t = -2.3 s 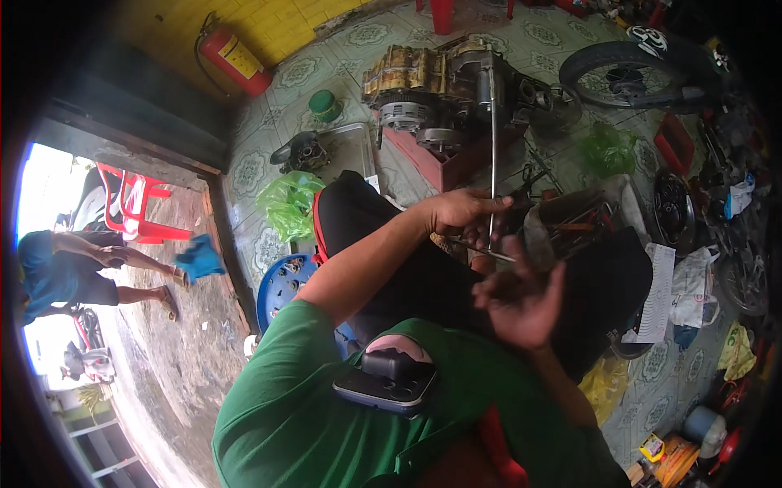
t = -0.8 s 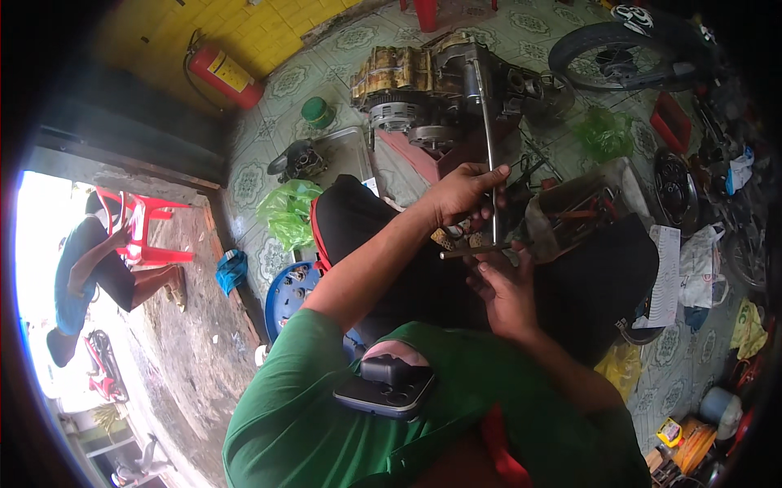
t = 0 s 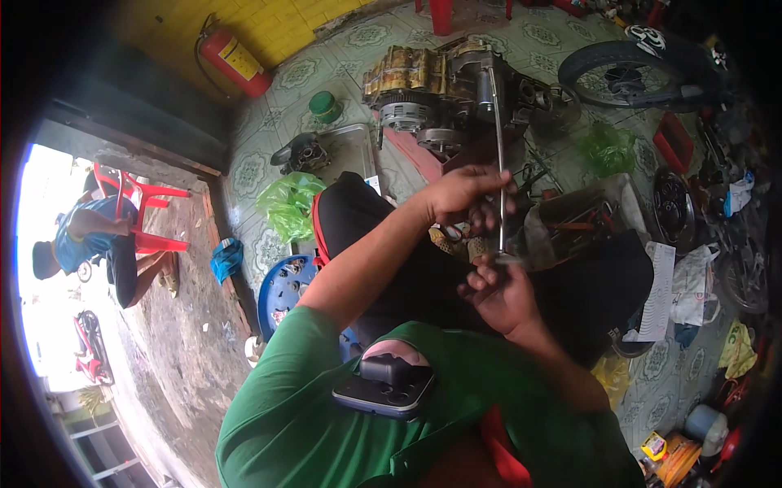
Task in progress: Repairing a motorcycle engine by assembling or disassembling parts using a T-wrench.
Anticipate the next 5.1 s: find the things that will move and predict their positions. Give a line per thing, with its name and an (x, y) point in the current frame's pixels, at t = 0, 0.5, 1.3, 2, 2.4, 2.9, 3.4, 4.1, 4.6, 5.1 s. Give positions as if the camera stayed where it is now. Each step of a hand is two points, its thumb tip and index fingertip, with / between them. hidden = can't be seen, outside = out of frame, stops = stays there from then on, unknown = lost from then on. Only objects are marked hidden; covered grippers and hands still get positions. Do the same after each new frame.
long steel T-wrench: (501, 155) (497, 151) (497, 149) (497, 148) (501, 149) (499, 148) (496, 144) (497, 146) (486, 164) (458, 146)
left hand: (506, 173)/(507, 196) (509, 185)/(504, 212) (507, 180)/(506, 202) (509, 172)/(508, 193) (510, 167)/(509, 186) (510, 160)/(508, 178) (508, 163)/(506, 177) (505, 164)/(507, 176) (487, 174)/(495, 186) (460, 150)/(467, 165)
right hand: (508, 252)/(488, 261) (510, 254)/(496, 262) (509, 251)/(489, 257) (501, 254)/(488, 263) (505, 254)/(488, 256) (504, 251)/(484, 255) (501, 257)/(481, 259) (504, 255)/(504, 241) (478, 272)/(486, 223) (447, 237)/(450, 230)

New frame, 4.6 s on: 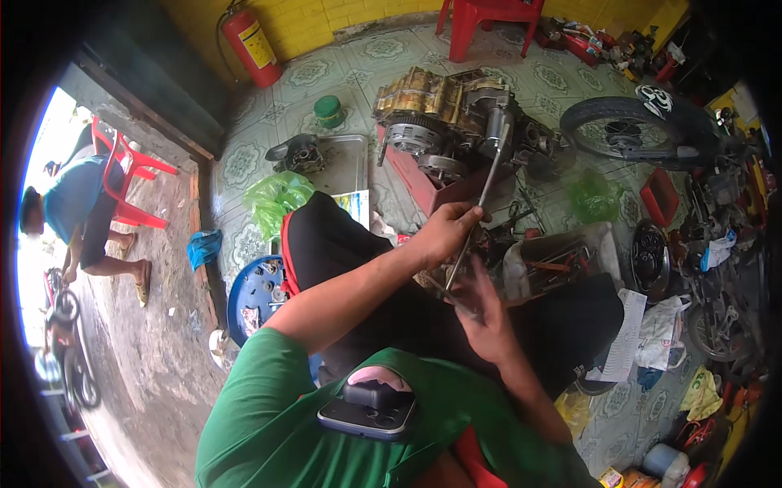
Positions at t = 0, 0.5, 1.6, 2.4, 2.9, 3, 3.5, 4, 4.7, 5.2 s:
long steel T-wrench: (483, 199) (458, 177) (457, 179) (455, 183) stops
left hand: (482, 208)/(486, 220) (459, 180)/(462, 196) (459, 183)/(461, 196) (454, 205)/(450, 208) (460, 204)/(451, 206) (456, 204)/(451, 204) (459, 199)/(453, 200) (455, 198)/(453, 207) (456, 198)/(451, 205) (454, 190)/(460, 202)
right hand: (460, 300)/(475, 254) (433, 262)/(436, 256) (438, 255)/(437, 248) (442, 230)/(430, 234) (436, 232)/(429, 237) (438, 231)/(431, 237) (437, 233)/(432, 239) (441, 228)/(436, 233) (442, 222)/(437, 228) (438, 218)/(433, 223)

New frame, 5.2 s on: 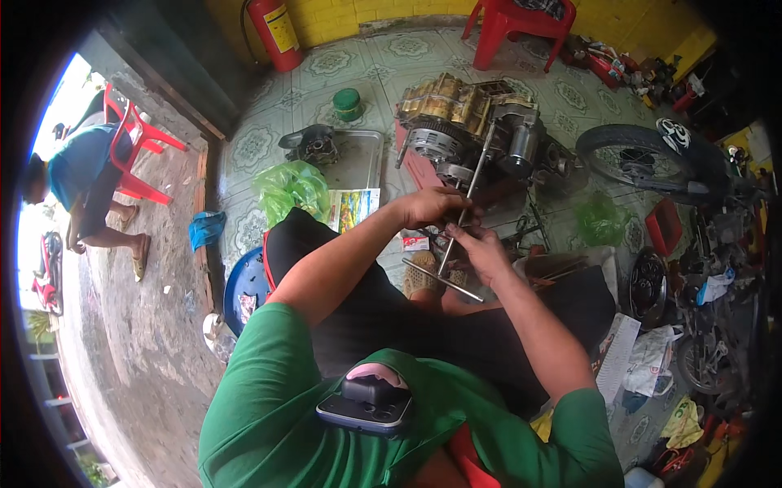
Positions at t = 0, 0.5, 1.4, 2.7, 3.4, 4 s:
long steel T-wrench: (469, 196) (461, 192) (474, 193) (490, 195) (547, 182) (535, 206)
motorcycle engine block: (470, 131) (470, 131) (470, 131) (470, 131) (482, 135) (483, 148)
red plastic crate: (428, 174) (428, 174) (428, 174) (428, 174) (454, 201) (445, 199)
left hand: (470, 201)/(474, 213) (472, 210)/(462, 206) (481, 206)/(473, 213) (401, 134)/(400, 150) (423, 167)/(441, 182) (551, 229)/(548, 256)
right hand: (452, 227)/(446, 232) (450, 225)/(442, 228) (454, 236)/(448, 244) (483, 258)/(475, 267) (576, 221)/(562, 230) (546, 307)/(522, 301)

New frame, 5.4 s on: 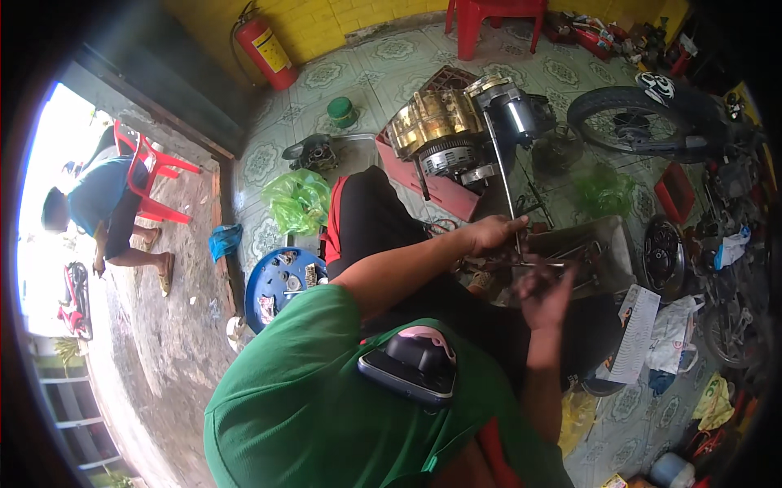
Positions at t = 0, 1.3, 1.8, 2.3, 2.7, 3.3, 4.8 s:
left hand: (526, 216)/(524, 240) (518, 184)/(523, 211) (519, 180)/(523, 207) (489, 115)/(473, 80) (480, 115)/(472, 81) stops
right hand: (567, 266)/(535, 257) (524, 270)/(531, 261) (531, 264)/(540, 259) (522, 238)/(516, 243) (531, 237)/(518, 241) (521, 247)/(517, 247) (518, 243)/(524, 239)

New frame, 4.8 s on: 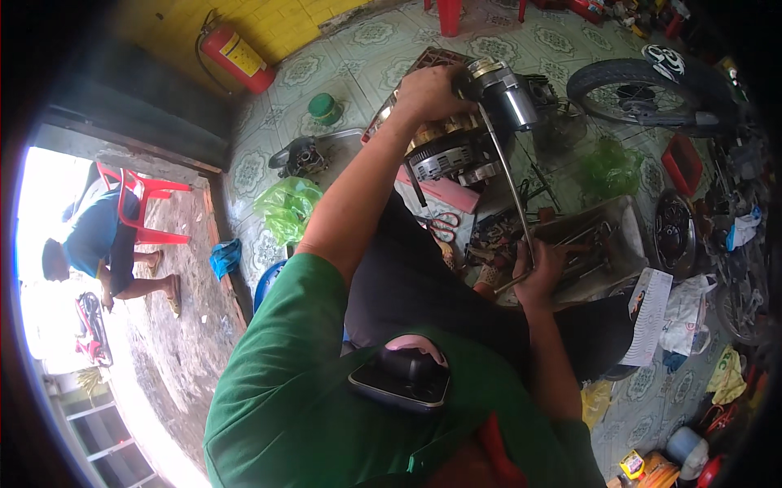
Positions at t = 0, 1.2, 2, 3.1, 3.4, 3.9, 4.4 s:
long steel T-wrench: (510, 179) (541, 169) (544, 167) (550, 171) (546, 168) (524, 184) (517, 186)
left hand: (474, 111)/(462, 68) (512, 98)/(490, 60) (514, 96)/(494, 62) (513, 95)/(494, 59) (510, 94)/(493, 57) (478, 120)/(459, 78) (476, 117)/(461, 82)
right hand: (525, 244)/(531, 239) (553, 238)/(555, 244) (571, 236)/(559, 243) (562, 239)/(565, 238) (557, 239)/(558, 241) (541, 250)/(541, 255) (536, 247)/(534, 254)

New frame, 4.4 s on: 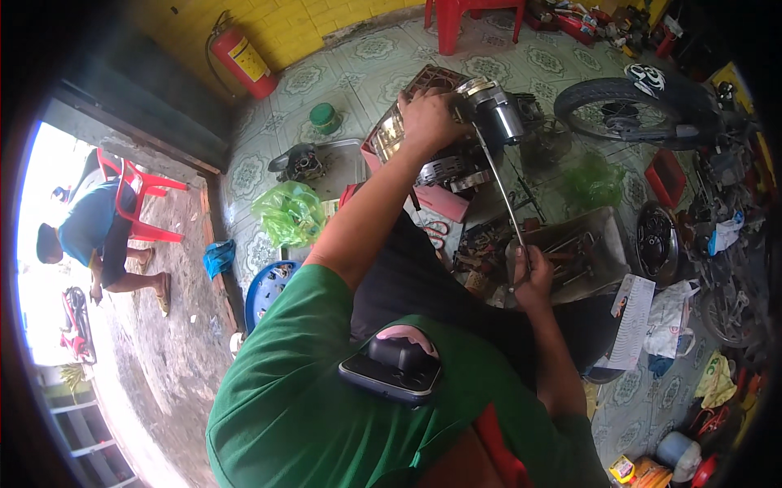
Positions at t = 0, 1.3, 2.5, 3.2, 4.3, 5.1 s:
long steel T-wrench: (503, 193) (496, 175) (528, 172) (514, 167) (518, 165) (518, 161)
motorcycle engine block: (450, 139) (444, 136) (444, 116) (432, 118) (445, 120) (434, 126)
left hand: (468, 130)/(457, 98) (463, 129)/(448, 88) (424, 97)/(422, 79) (417, 99)/(420, 78) (436, 98)/(427, 72) (543, 187)/(545, 203)
right hand: (521, 249)/(519, 256) (512, 232)/(515, 239) (530, 210)/(531, 210) (529, 214)/(527, 218) (534, 200)/(525, 211) (547, 248)/(561, 220)

